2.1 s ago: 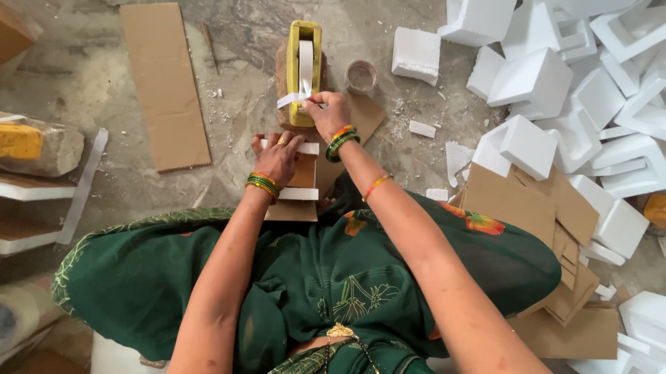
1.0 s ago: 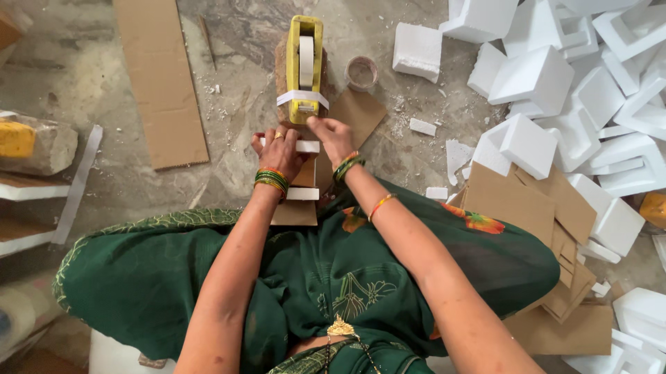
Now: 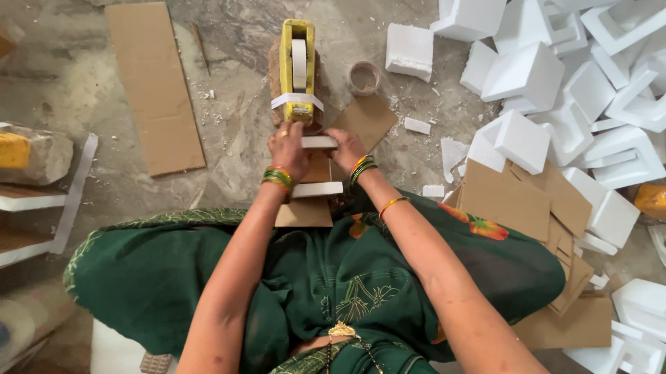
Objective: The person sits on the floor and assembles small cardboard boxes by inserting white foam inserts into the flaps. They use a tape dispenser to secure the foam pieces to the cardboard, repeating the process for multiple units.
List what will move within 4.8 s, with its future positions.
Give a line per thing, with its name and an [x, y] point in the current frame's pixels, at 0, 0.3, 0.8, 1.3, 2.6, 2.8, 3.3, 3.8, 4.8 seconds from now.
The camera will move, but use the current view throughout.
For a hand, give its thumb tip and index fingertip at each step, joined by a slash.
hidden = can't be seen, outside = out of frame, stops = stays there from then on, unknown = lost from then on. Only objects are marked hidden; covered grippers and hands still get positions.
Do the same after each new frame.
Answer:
U-shaped white foam piece with cardboard lining: [312, 169] [311, 174] [313, 174] [314, 177] [315, 182] [313, 182] [330, 157] [328, 194] [304, 170]
left hand: [308, 153]/[301, 125] [294, 157]/[289, 137] [295, 154]/[296, 137] [287, 156]/[298, 136] [306, 163]/[302, 144] [294, 159]/[295, 143] [324, 151]/[319, 149] [315, 171]/[330, 136] [301, 153]/[294, 136]
right hand: [328, 152]/[322, 134] [331, 154]/[323, 136] [302, 101]/[305, 99] [307, 175]/[309, 172] [303, 132]/[315, 133] [299, 173]/[302, 137] [349, 155]/[361, 123] [339, 160]/[328, 139] [306, 155]/[319, 131]

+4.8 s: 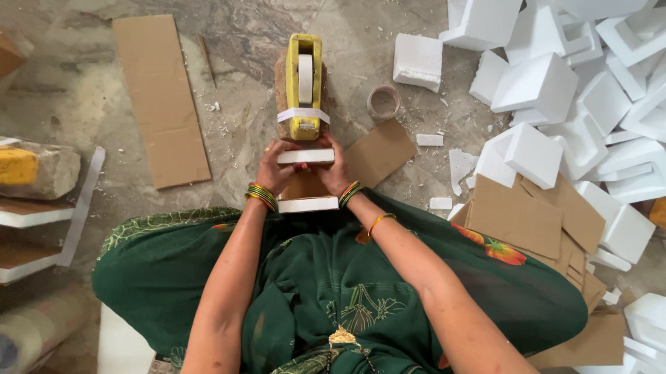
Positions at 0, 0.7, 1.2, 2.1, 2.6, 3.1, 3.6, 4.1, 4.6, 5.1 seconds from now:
U-shaped white foam piece with cardboard lining: [307, 181] [300, 186] [299, 184] [307, 188] [323, 183] stops
left hand: [304, 165]/[297, 148] [293, 170]/[298, 153] [292, 166]/[294, 147] [306, 174]/[294, 155] [322, 170]/[308, 150] [293, 167]/[299, 149] [294, 167]/[297, 149] [306, 167]/[301, 150] [301, 168]/[299, 154] [312, 169]/[306, 152]
right hand: [309, 165]/[322, 141] [312, 110]/[318, 111] [313, 182]/[313, 178] [305, 148]/[312, 153] [344, 151]/[341, 148] [335, 161]/[327, 141] [308, 151]/[307, 153] [308, 181]/[308, 179] [302, 143]/[313, 142] [306, 144]/[313, 141]

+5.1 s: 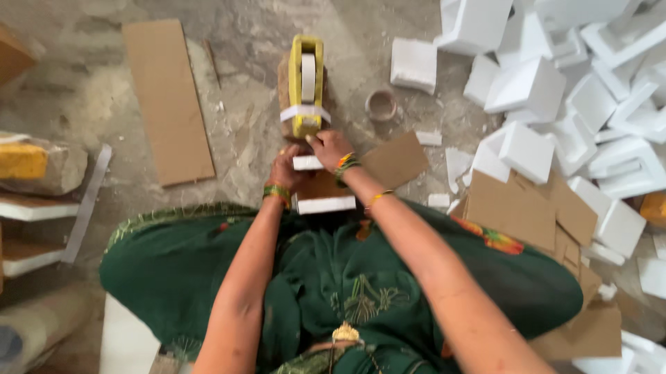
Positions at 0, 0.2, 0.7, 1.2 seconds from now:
U-shaped white foam piece with cardboard lining: [321, 185] [323, 192] [296, 191] [302, 174]
left hand: [313, 170]/[307, 153] [310, 173]/[307, 154] [283, 207]/[276, 199] [291, 191]/[275, 191]
right hand: [307, 146]/[313, 144] [322, 177]/[309, 160] [304, 117]/[307, 118] [302, 228]/[303, 223]

